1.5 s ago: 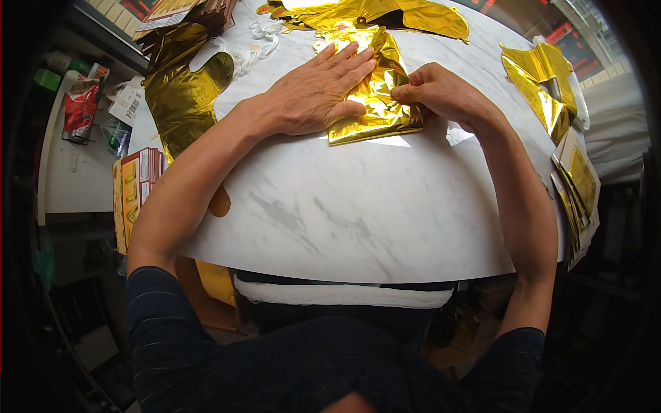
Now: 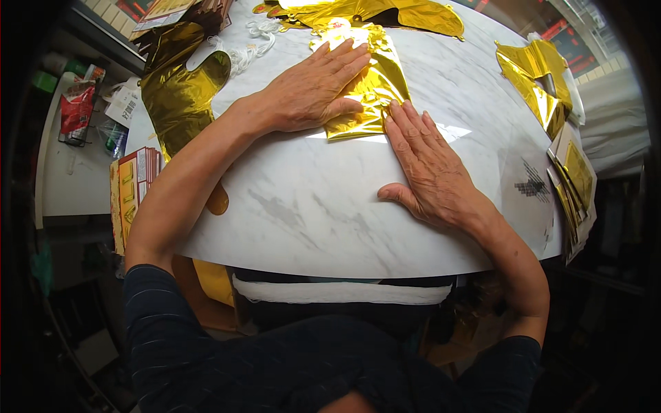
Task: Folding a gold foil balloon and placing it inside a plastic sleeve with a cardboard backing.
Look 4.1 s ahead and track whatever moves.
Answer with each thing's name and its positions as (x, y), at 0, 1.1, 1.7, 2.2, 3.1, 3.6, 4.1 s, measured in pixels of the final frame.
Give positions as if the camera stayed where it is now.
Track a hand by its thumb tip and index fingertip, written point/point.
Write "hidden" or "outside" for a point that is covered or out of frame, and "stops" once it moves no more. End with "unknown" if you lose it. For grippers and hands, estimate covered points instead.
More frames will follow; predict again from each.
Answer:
folded gold foil balloon: (370, 85) (364, 78) (365, 77) (365, 72) (375, 81) (352, 236) (359, 211)
left hand: (358, 107)/(366, 59) (354, 194)/(376, 124) unknown
right hand: (379, 193)/(390, 119) (390, 63)/(405, 66) (379, 49)/(401, 60) (386, 38)/(405, 56) (437, 93)/(428, 78) (400, 261)/(395, 254) (407, 236)/(411, 238)

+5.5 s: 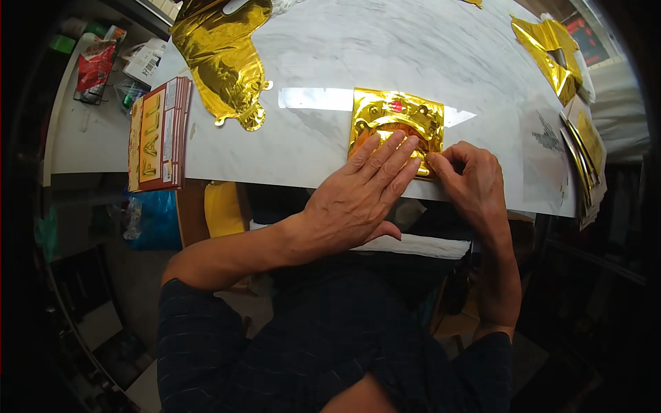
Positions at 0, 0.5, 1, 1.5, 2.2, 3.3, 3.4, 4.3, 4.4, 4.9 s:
folded gold foil balloon: (398, 132) (398, 133) (396, 134) (394, 132) (393, 132) (396, 130) (396, 131) (422, 225) (426, 230) (440, 237)
left hand: (396, 237)/(415, 160) (388, 234)/(417, 162) (385, 232)/(413, 160) (381, 228)/(410, 160) (364, 229)/(404, 166) (371, 175)/(387, 159) (374, 178)/(389, 159) (421, 213)/(397, 206) (425, 227)/(404, 218) (436, 236)/(426, 233)
right hand: (434, 156)/(443, 165) (433, 157)/(445, 165) (434, 169)/(448, 174) (405, 213)/(421, 161) (399, 219)/(420, 156) (426, 173)/(421, 149) (426, 172)/(420, 147) (449, 179)/(446, 178) (447, 184)/(444, 184) (460, 243)/(439, 220)

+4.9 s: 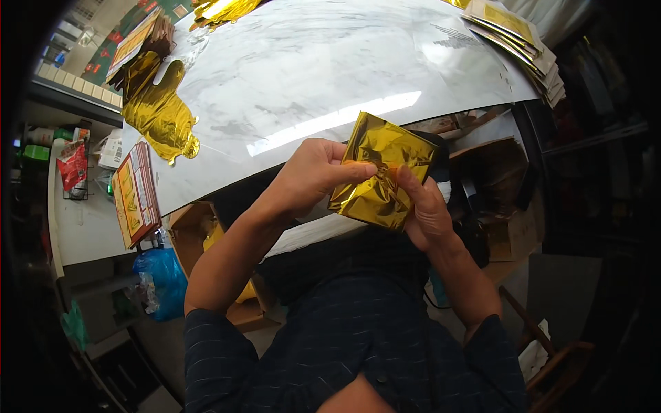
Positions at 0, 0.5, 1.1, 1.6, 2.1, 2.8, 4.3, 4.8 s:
folded gold foil balloon: (383, 171) (393, 182) (381, 193) (355, 204) (338, 205) (350, 209) (366, 161) (365, 161)
cardboard backing card with FALL print: (131, 196) (131, 196) (131, 196) (131, 196) (139, 189) (186, 167) (310, 85) (310, 85)
left hand: (373, 169)/(370, 176) (381, 182)/(379, 185) (369, 201)/(361, 202) (180, 197)/(165, 195) (127, 207)/(124, 211) (133, 171)/(133, 163) (189, 33)/(185, 31) (209, 33)/(202, 34)
right hand: (404, 165)/(380, 160) (397, 176)/(390, 168) (382, 198)/(382, 187) (355, 207)/(356, 193) (337, 207)/(340, 196) (351, 214)/(353, 202) (360, 173)/(363, 162) (361, 169)/(369, 163)

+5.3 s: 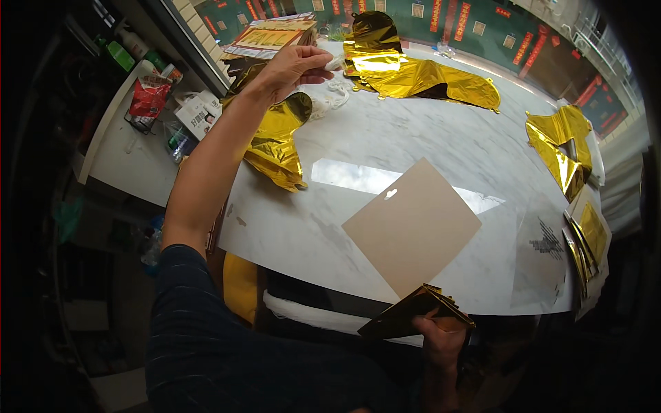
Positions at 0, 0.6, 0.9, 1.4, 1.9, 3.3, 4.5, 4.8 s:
folded gold foil balloon: (418, 314) (476, 272) (453, 226) (439, 219) (439, 223) (455, 289) (461, 334) (469, 344)
cardboard backing card with FALL print: (412, 227) (412, 227) (412, 227) (430, 230) (432, 238) (456, 291) (462, 334) (470, 343)
small white ribbon coil: (334, 64) (415, 217) (408, 212) hidden hidden hidden hidden hidden
left hand: (329, 55)/(330, 60) (418, 204)/(409, 192) (395, 171)/(388, 165) (414, 184)/(395, 186) (426, 216)/(415, 202) (443, 279)/(440, 249) (455, 327)/(458, 297) (466, 334)/(471, 307)
right hand: (414, 319)/(421, 314) (478, 275)/(485, 257) (450, 222)/(451, 216) (436, 213)/(442, 210) (436, 218)/(440, 214) (490, 301)/(483, 297) (457, 343)/(468, 327) (464, 352)/(476, 341)

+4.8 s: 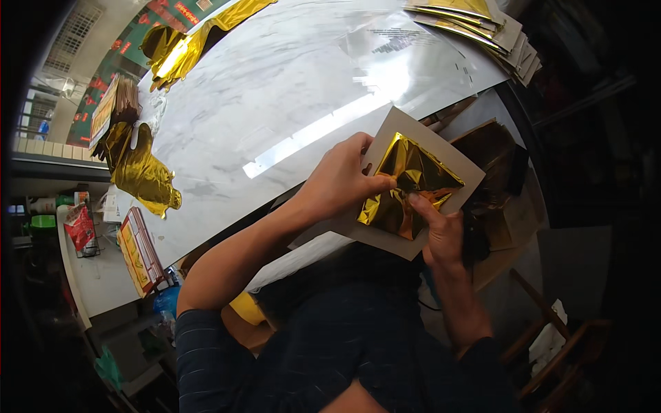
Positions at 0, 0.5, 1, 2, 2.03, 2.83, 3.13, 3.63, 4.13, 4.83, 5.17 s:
folded gold foil balloon: (409, 187) (463, 177) (460, 160) (431, 147) (426, 151) (403, 156) (406, 158) (399, 158) (391, 162) (382, 173) (383, 171)
cardboard backing card with FALL print: (404, 184) (460, 176) (454, 160) (433, 144) (428, 148) (403, 156) (405, 154) (392, 161) (384, 167) (376, 173) (378, 171)
clear plastic sleeve: (406, 62) (406, 58) (404, 60) (316, 102) (315, 102) (314, 100) (321, 99) (318, 105) (313, 110) (305, 125) (308, 122)
left hand: (389, 179)/(374, 152) (395, 70)/(390, 67) (393, 52)/(396, 39) (348, 123)/(339, 122) (352, 120)/(343, 119) (378, 84)/(373, 83) (395, 96)/(391, 92) (366, 142)/(362, 137) (355, 158)/(358, 142) (363, 142)/(371, 115) (361, 142)/(362, 127)
right hand: (414, 198)/(419, 179) (468, 190)/(475, 175) (463, 172)/(471, 157) (438, 159)/(457, 144) (433, 162)/(451, 146) (408, 163)/(414, 150) (409, 159)/(414, 147) (397, 165)/(400, 156) (387, 174)/(392, 163) (379, 181)/(384, 169) (381, 181)/(387, 169)

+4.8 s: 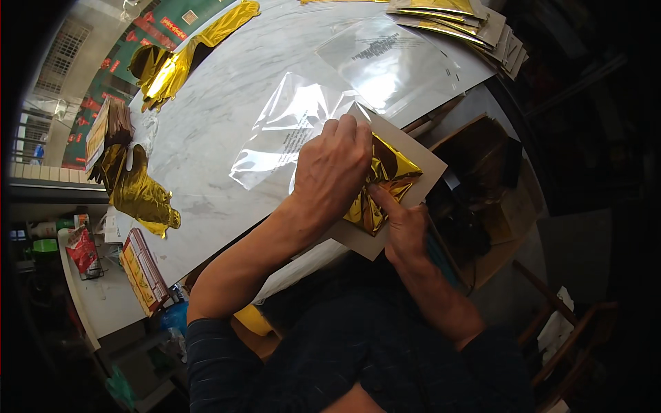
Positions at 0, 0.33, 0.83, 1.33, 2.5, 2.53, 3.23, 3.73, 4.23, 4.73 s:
folded gold foil balloon: (376, 180) (376, 178) (385, 169) (383, 169) (370, 165) (370, 164) (359, 175) (358, 178) (352, 187) (357, 190)
cardboard backing card with FALL print: (370, 181) (371, 180) (380, 172) (380, 170) (365, 170) (364, 170) (354, 180) (355, 183) (348, 190) (353, 194)
clear plastic sleeve: (295, 139) (298, 136) (313, 121) (315, 125) (307, 126) (306, 125) (291, 137) (290, 140) (293, 139) (301, 138)
left hand: (354, 152)/(360, 124) (352, 152)/(352, 137) (349, 170)/(354, 147) (340, 192)/(333, 163) (297, 196)/(280, 174) (297, 200)/(277, 179) (324, 205)/(323, 196) (323, 198)/(324, 191) (313, 199)/(316, 189) (320, 215)/(326, 216)
right hand: (374, 188)/(378, 175) (375, 189)/(380, 175) (385, 179)/(388, 166) (386, 175)/(390, 161) (377, 170)/(377, 161) (377, 169)/(376, 161) (367, 180)/(370, 168) (366, 185)/(370, 171) (391, 203)/(379, 200) (372, 210)/(373, 195)

